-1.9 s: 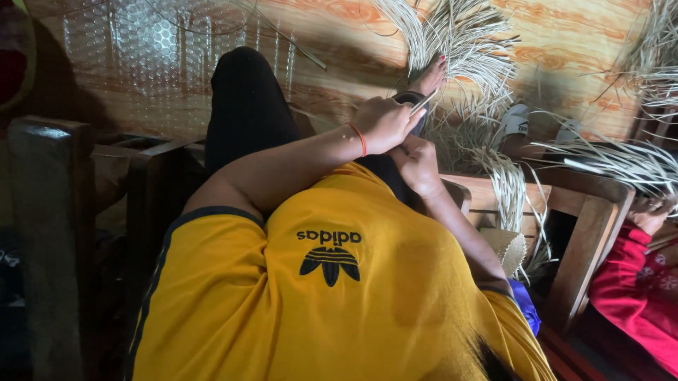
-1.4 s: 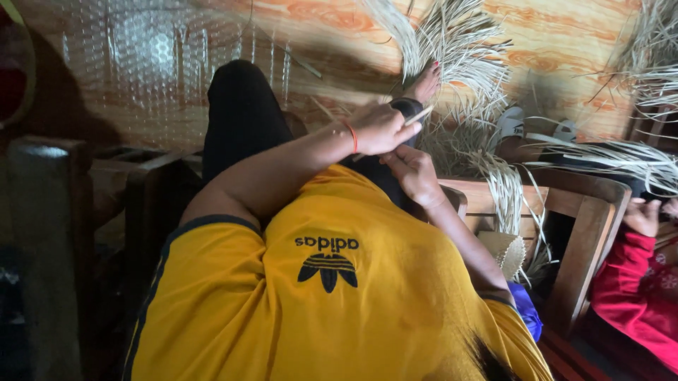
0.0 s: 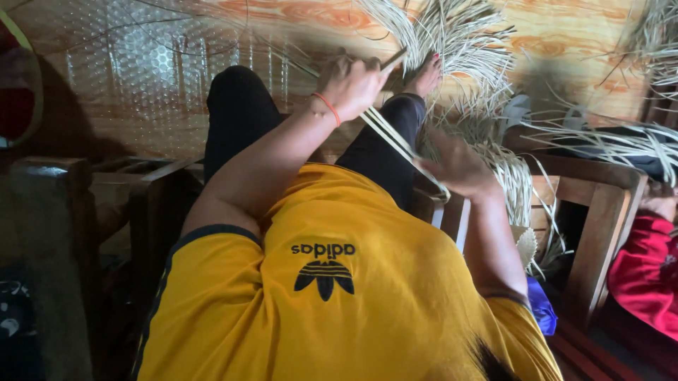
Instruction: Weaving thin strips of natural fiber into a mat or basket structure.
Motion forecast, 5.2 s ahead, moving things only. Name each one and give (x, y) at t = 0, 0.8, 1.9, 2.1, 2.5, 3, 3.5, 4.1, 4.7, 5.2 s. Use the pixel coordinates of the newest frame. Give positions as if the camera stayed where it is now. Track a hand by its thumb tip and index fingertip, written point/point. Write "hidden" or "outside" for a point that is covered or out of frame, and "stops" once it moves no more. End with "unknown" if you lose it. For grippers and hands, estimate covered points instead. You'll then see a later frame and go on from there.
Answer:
flat bamboo scraper stick: (381, 67) (389, 86) (303, 43) (382, 82) (410, 139) (343, 117) (268, 66) (362, 122) (275, 68) (343, 96)
small bunch of thin fiber strips: (388, 132) (367, 131) (362, 134) (372, 142) (356, 151) (340, 160) (313, 145) (351, 152) (320, 146) (369, 130)
left hand: (384, 69)/(367, 75) (392, 90)/(373, 95) (312, 44)/(303, 69) (386, 86)/(369, 102) (414, 145)/(392, 159) (356, 116)/(339, 133) (280, 67)/(272, 87) (372, 127)/(364, 139) (286, 75)/(274, 93) (359, 101)/(356, 97)
right hand: (418, 163)/(422, 133) (371, 125)/(366, 136) (392, 159)/(388, 169) (386, 154)/(383, 164) (375, 173)/(373, 171) (352, 170)/(352, 177) (361, 177)/(364, 190) (343, 161)/(345, 166) (369, 189)/(366, 199) (378, 146)/(374, 154)

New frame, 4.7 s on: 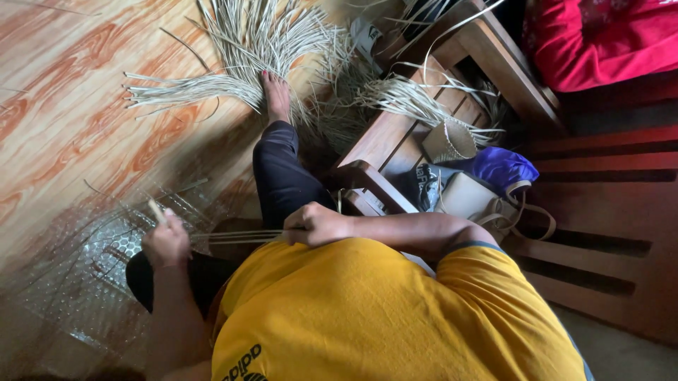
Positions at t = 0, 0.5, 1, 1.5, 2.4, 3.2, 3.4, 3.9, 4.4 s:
flat bamboo scraper stick: (160, 217) (201, 201) (225, 210) (195, 191) (245, 197) (223, 188) (203, 200) (167, 200) (224, 191)
small bunch of thin fiber strips: (238, 236) (247, 198) (253, 218) (240, 209) (258, 203) (252, 226) (245, 230) (244, 218) (251, 203)
left hand: (171, 213)/(181, 229) (215, 191)/(212, 189) (236, 194)/(249, 199) (196, 182)/(215, 193) (258, 184)/(249, 213) (229, 185)/(240, 200) (208, 193)/(221, 211) (177, 196)/(196, 197) (236, 181)/(249, 176)
right hand: (288, 237)/(295, 245) (266, 199)/(268, 208) (250, 215)/(267, 214) (253, 216)/(261, 224) (260, 226)/(267, 226) (261, 229)/(266, 232) (269, 236)/(279, 241) (266, 218)/(270, 224) (251, 202)/(263, 201)

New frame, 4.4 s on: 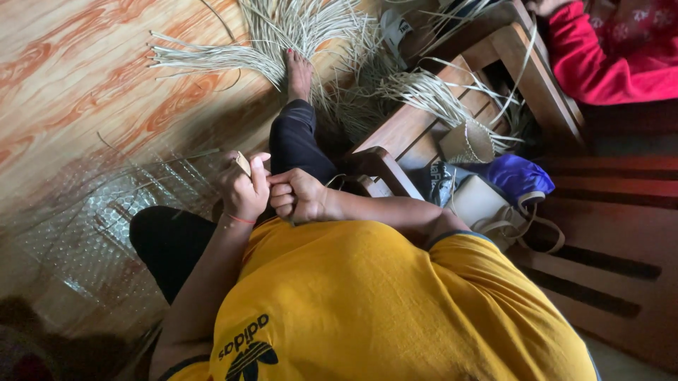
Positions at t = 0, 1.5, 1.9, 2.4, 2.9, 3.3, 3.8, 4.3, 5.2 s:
flat bamboo scraper stick: (244, 165) (241, 148) (288, 140) (234, 140) (134, 173) (262, 171) (242, 178) (218, 177) (173, 164)
small bunch of thin fiber strips: (268, 181) (276, 177) (298, 186) (274, 181) (277, 164) (276, 144) (260, 152) (254, 158) (250, 168)
left hand: (257, 156)/(271, 154) (247, 136)/(260, 142) (290, 140)/(291, 165) (236, 139)/(241, 156) (150, 152)/(174, 149) (286, 171)/(286, 161) (267, 165)/(274, 164) (246, 162)/(252, 160) (195, 140)/(199, 139)
right hand: (267, 181)/(279, 182) (293, 181)/(298, 190) (301, 184)/(298, 189) (310, 192)/(315, 202) (313, 172)/(306, 180) (297, 162)/(301, 182) (280, 176)/(291, 200) (286, 184)/(284, 200) (293, 197)/(295, 205)

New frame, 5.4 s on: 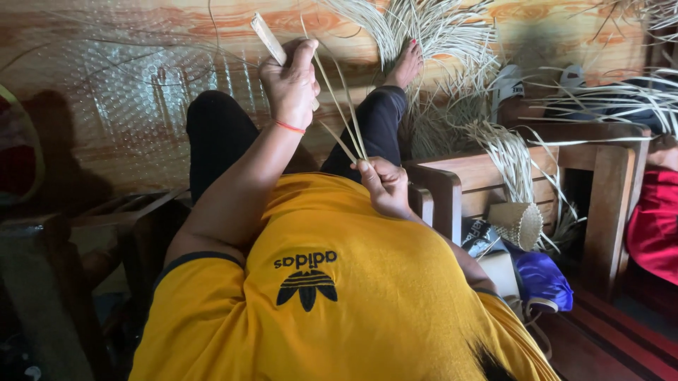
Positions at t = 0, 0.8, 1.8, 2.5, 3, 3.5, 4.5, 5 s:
flat bamboo scraper stick: (276, 51) (313, 79) (345, 146) (314, 107) (279, 77) (337, 114) (281, 74) (252, 57)
small bunch of thin fiber strips: (341, 111) (364, 107) (364, 124) (355, 123) (343, 124) (366, 110) (339, 112) (328, 119)
left hand: (311, 44)/(313, 45) (336, 81)/(341, 79) (352, 124)/(354, 128) (328, 99)/(331, 95) (292, 73)/(294, 69) (360, 127)/(360, 129) (315, 62)/(317, 61) (286, 39)/(287, 40)
right hand: (362, 165)/(359, 178) (378, 140)/(367, 149) (376, 149)/(363, 157) (380, 158)/(371, 166) (383, 173)/(373, 179) (371, 149)/(360, 158) (356, 168)/(352, 170) (351, 174)/(350, 175)

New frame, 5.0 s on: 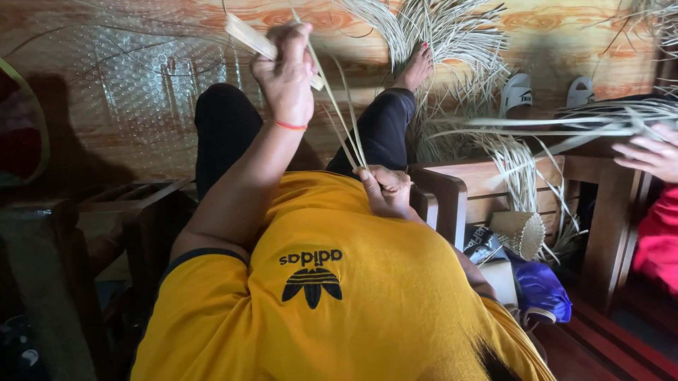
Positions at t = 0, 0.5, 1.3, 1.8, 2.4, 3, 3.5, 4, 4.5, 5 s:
flat bamboo scraper stick: (270, 50) (251, 35) (241, 24) (273, 43) (340, 115) (298, 62) (253, 25) (313, 79) (361, 121) (324, 84)
small bunch of thin fiber strips: (341, 116) (331, 112) (322, 115) (355, 104) (360, 108) (342, 99) (327, 101) (354, 94) (388, 106) (369, 102)
left hand: (305, 34)/(306, 35) (282, 15)/(284, 13) outside/(226, 7) (303, 58)/(304, 66) (367, 131)/(369, 133) (328, 50)/(332, 53) outside/(269, 16) unknown
right hand: (360, 172)/(358, 174) (360, 178)/(359, 181) (365, 187)/(363, 188) (377, 154)/(371, 153) (367, 142)/(357, 152) (359, 165)/(358, 170) (364, 178)/(364, 181) (385, 162)/(383, 178) (394, 135)/(383, 145) (382, 154)/(373, 158)

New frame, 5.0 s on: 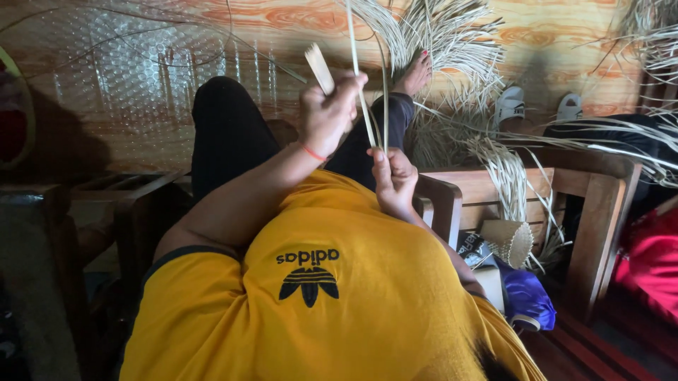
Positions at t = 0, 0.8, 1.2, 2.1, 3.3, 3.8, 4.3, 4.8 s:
flat bamboo scraper stick: (325, 79) (272, 28) (221, 20) (387, 131) (253, 33) (392, 132) (400, 109) (252, 42)
small bunch of thin fiber strips: (369, 101) (345, 112) (365, 124) (329, 101) (349, 134) (386, 161) (386, 153) (357, 153)
left hand: (358, 80)/(360, 88) outside/(263, 5) outside (396, 129)/(401, 123) (257, 25)/(252, 4) (410, 121)/(396, 129) (402, 114)/(389, 115) (245, 23)/(244, 45)
right hand: (378, 154)/(369, 157) (379, 183)/(376, 185) (392, 163)/(384, 171) (379, 145)/(390, 154) (415, 186)/(410, 200) (390, 158)/(388, 163) (390, 163)/(387, 170) (423, 190)/(419, 202)

